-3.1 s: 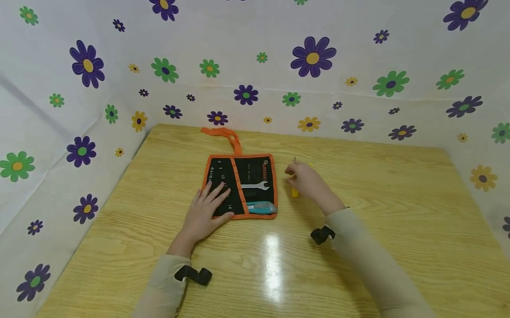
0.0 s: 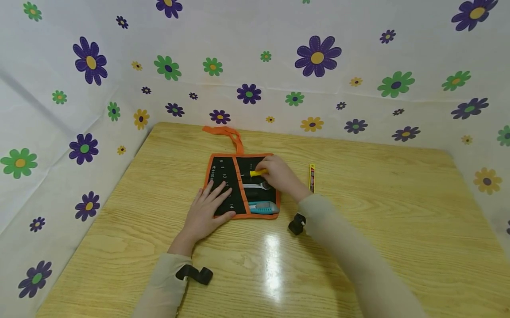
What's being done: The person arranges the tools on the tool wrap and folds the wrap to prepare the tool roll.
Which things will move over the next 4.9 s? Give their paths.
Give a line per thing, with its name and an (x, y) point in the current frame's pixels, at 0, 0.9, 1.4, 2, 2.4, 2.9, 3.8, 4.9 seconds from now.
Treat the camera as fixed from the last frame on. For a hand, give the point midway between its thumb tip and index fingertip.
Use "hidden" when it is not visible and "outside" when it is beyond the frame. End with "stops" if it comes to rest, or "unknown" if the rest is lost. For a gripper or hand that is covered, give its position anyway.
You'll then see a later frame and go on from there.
yellow-handled screwdriver: (254, 173) (250, 174) (245, 176) stops
right hand: (260, 173) (256, 172) (249, 174) (263, 173) (261, 173) (259, 173) (249, 175) (304, 167)

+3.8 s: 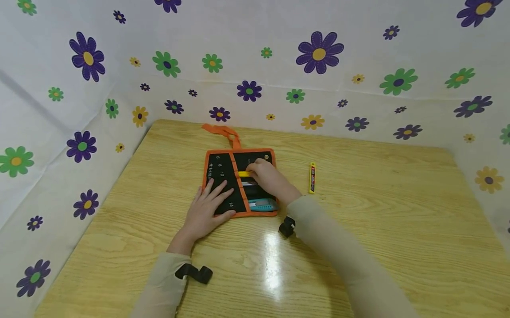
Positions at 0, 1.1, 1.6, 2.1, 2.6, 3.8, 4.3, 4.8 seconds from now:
yellow blade case with dark label: (312, 178) (312, 182) (312, 180) (302, 177) (289, 169) (252, 164) (249, 166) (246, 166)
right hand: (249, 173) (305, 166) (311, 170) (310, 172) (297, 170) (259, 166) (256, 166) (248, 167)

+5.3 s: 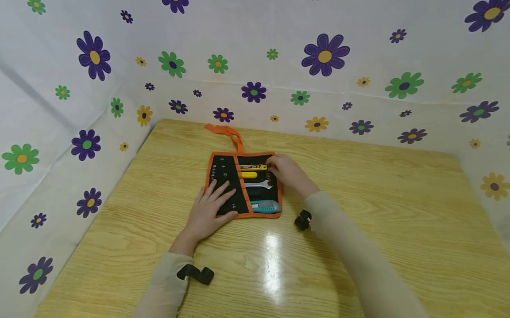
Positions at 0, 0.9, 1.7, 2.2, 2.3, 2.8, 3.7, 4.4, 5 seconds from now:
right hand: (267, 168) (260, 169) (253, 209) (252, 198) (253, 195) (253, 184) (255, 194) (254, 198) (257, 187)

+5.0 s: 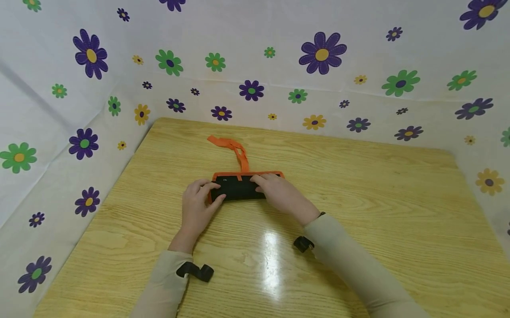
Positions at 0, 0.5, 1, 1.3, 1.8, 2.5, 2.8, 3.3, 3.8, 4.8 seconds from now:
left hand: (226, 191) (226, 191) (223, 186) (223, 188) (221, 185) (223, 185) (223, 186) (222, 184) (218, 183) (219, 181)
right hand: (255, 185) (256, 186) (258, 185) (258, 191) (261, 194) (259, 184) (261, 186) (261, 180) (261, 182) (265, 174)

